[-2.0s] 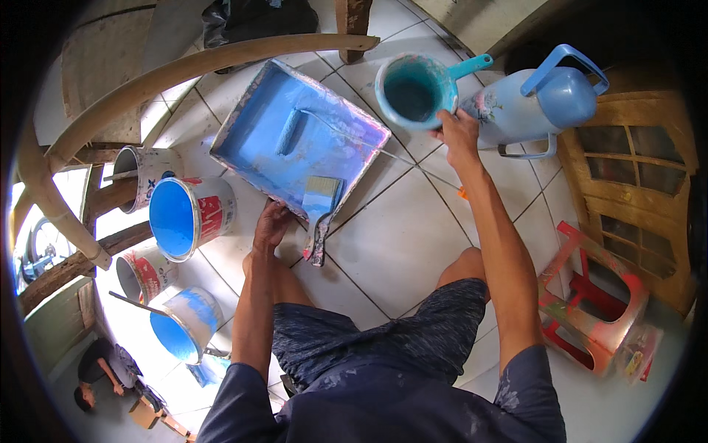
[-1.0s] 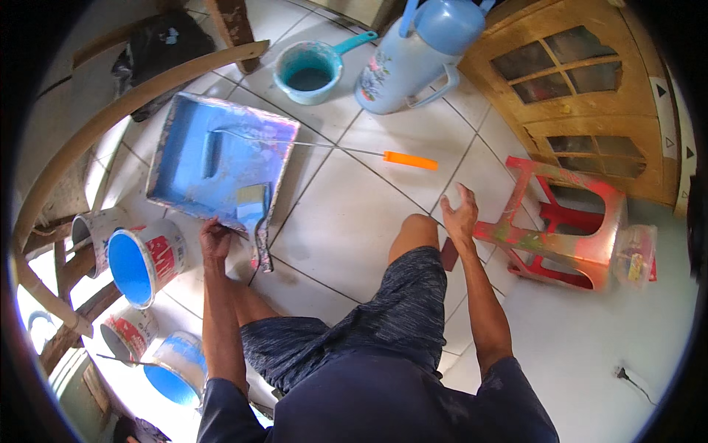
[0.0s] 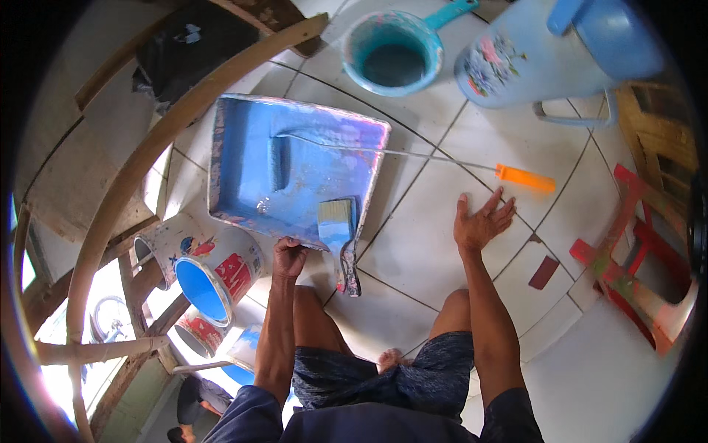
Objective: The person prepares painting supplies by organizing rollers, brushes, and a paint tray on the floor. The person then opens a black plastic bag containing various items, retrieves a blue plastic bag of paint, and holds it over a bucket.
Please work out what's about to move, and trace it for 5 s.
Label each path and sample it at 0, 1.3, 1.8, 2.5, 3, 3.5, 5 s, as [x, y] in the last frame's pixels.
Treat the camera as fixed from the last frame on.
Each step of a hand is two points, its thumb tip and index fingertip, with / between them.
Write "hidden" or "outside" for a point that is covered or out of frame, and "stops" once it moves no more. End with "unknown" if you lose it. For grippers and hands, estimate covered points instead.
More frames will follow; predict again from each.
blue and pink paint tray with roller and brush: [297, 172] [357, 180] [407, 189] [448, 191] stops
large black plastic bag: [194, 53] [194, 53] [194, 53] [194, 53] [194, 53] [194, 53] [182, 114]
left hand: [293, 240]/[289, 241] [347, 238]/[354, 229] [384, 247]/[393, 229] [429, 242]/[430, 240] [351, 246]/[342, 237] [195, 125]/[174, 125] [225, 152]/[216, 161]
right hand: [462, 195]/[504, 188] [485, 262]/[503, 273] [495, 262]/[503, 272] [519, 262]/[536, 267] [524, 286]/[538, 291] [372, 278]/[373, 262] [374, 275]/[374, 258]

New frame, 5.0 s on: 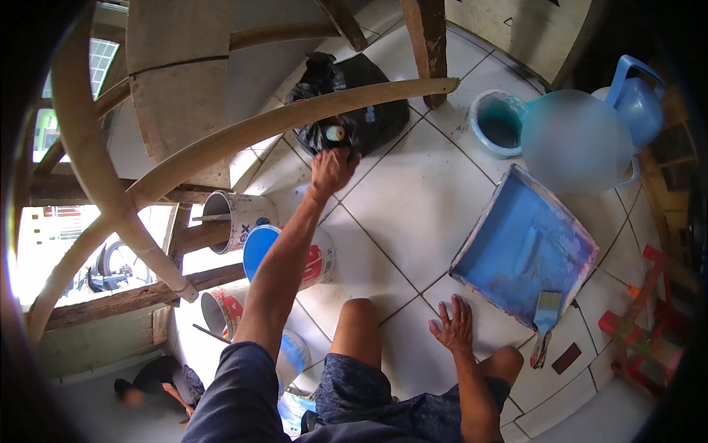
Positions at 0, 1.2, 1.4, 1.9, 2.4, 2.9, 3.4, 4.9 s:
large black plastic bag: [347, 105] [384, 280] [385, 290] [377, 304] [370, 318] [369, 317] [367, 319] [360, 321]
left hand: [359, 158]/[346, 162] [404, 330]/[399, 331] [402, 347]/[397, 346] [393, 360]/[389, 346] [360, 336]/[353, 329] [317, 335]/[314, 332] [327, 342]/[327, 341] [332, 352]/[331, 349]
right hand: [433, 320]/[443, 302] [412, 357]/[424, 346] [384, 341]/[390, 330] [395, 335]/[401, 328] [405, 344]/[412, 340] [453, 336]/[452, 335] [434, 359]/[440, 356] [393, 326]/[372, 319]

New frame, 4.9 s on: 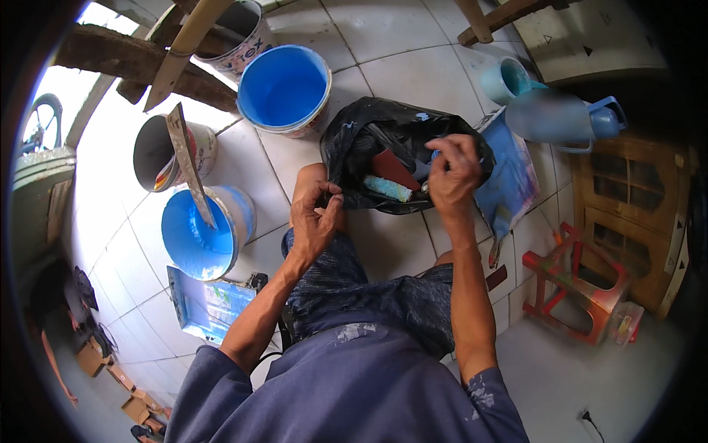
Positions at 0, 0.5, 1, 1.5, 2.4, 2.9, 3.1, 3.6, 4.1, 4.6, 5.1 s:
crumpled blue and clear plastic bundle: hidden hidden [439, 151] [477, 178] [442, 241] [419, 231] stops
left hand: [337, 195]/[336, 191] [338, 197]/[337, 194] [341, 190]/[340, 184] [346, 188]/[343, 182] [336, 185]/[334, 179] [337, 188]/[334, 183] [340, 192]/[338, 185] [343, 175]/[332, 151] [369, 172]/[359, 146] [373, 145]/[363, 111] [326, 159]/[326, 125]
right hand: [447, 157]/[438, 142] [429, 142]/[438, 140] [459, 158]/[460, 156] [507, 178]/[500, 174] [448, 236]/[446, 237] [434, 231]/[441, 223] [419, 187]/[422, 178] [360, 167]/[366, 155] [398, 175]/[413, 170] [419, 170]/[419, 164] [363, 157]/[378, 131]

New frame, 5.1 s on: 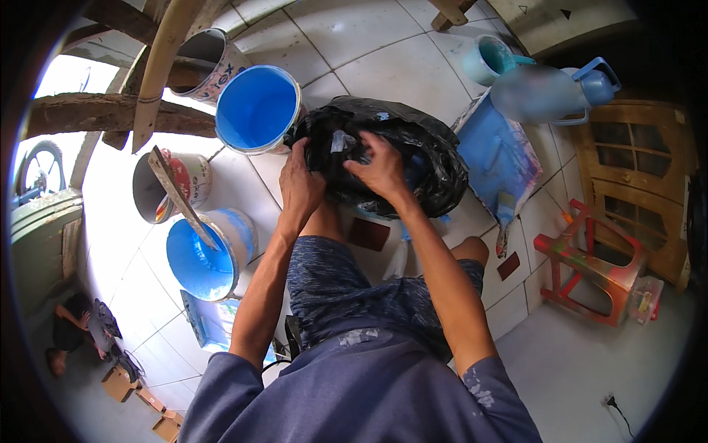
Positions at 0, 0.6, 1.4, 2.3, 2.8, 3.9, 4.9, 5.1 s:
large black plastic bag: [382, 153] [383, 155] [377, 153] [336, 156] [378, 172] [378, 169] stops
knotted grey plastic bag: [345, 144] [342, 141] [337, 142] [395, 186] [380, 34] [376, 70] stops
left hand: [312, 172]/[306, 138] [314, 176]/[293, 135] [313, 171]/[289, 134] [310, 197]/[292, 165] [318, 211]/[305, 177] [333, 192]/[302, 175] [385, 170]/[374, 166] [385, 170]/[377, 164]
right hand: [349, 165]/[361, 135] [353, 151]/[359, 136] [342, 159]/[346, 142] [472, 173]/[482, 168] outside [393, 194]/[395, 186] [419, 149]/[415, 151] [417, 156]/[416, 159]

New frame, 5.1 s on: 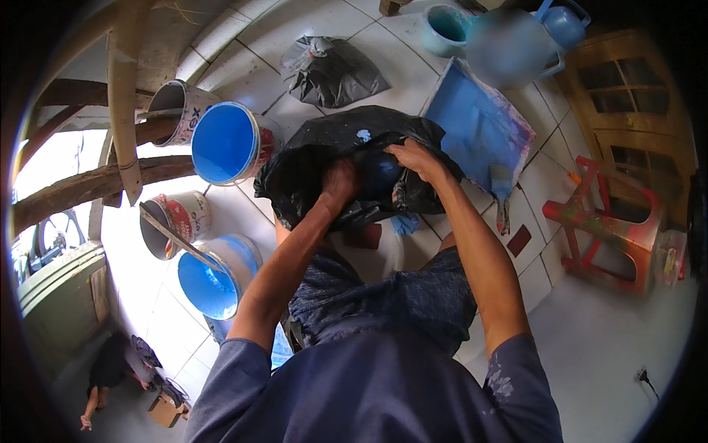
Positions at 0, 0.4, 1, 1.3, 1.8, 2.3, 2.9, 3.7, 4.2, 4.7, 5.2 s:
large black plastic bag: [356, 166] [360, 165] [359, 165] [357, 163] [353, 166] [353, 161] [353, 167] [371, 185] stops
blue plastic bag of paint: [378, 171] hidden hidden hidden [352, 164] [348, 167] [350, 176] [345, 192] [338, 190] [348, 193] [351, 190]
left hand: [360, 170]/[352, 165] [375, 178]/[377, 170] [396, 177]/[396, 168] [388, 169]/[394, 165] [335, 160]/[333, 156] [323, 185]/[324, 183] [328, 194]/[327, 191] [331, 210]/[327, 201] [366, 200]/[367, 185] [254, 301]/[265, 299] [239, 296]/[242, 292]
right hand: [388, 149]/[390, 151] [418, 182]/[418, 179] [403, 177]/[409, 176] [405, 183]/[411, 180] [380, 175]/[387, 163] [392, 132]/[390, 119] [379, 159]/[388, 161] [364, 183]/[371, 198] [371, 184]/[371, 195] [382, 177]/[387, 186] [386, 172]/[391, 181]

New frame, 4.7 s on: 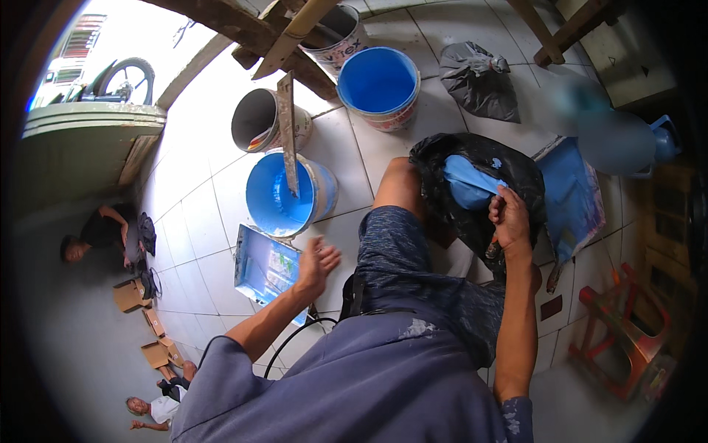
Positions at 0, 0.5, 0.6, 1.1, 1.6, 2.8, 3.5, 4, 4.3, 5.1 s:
blue plastic bag of paint: [470, 182] [471, 180] [471, 180] [474, 179] [472, 181] [471, 177] [467, 177] [463, 174] [461, 172] [479, 165]
flat wooden stirring stick: [289, 135] [289, 135] [289, 135] [292, 132] [215, 169] [209, 184] [210, 199] [240, 211] [250, 212] [221, 216]
left hand: [317, 234]/[324, 239] [303, 222]/[304, 222] [303, 198]/[289, 188] [295, 148]/[287, 137] [246, 165]/[227, 157] [227, 177]/[212, 181] [250, 192]/[255, 200] [251, 198]/[261, 198] [252, 204]/[258, 207] [263, 206]/[261, 212]
right hand: [500, 185]/[500, 194] [502, 184]/[501, 193] [502, 184]/[502, 192] [502, 187]/[502, 194] [501, 185]/[501, 192] [499, 184]/[499, 191] [495, 183]/[496, 189] [491, 176]/[491, 181] [487, 173]/[488, 182] [404, 109]/[413, 116]

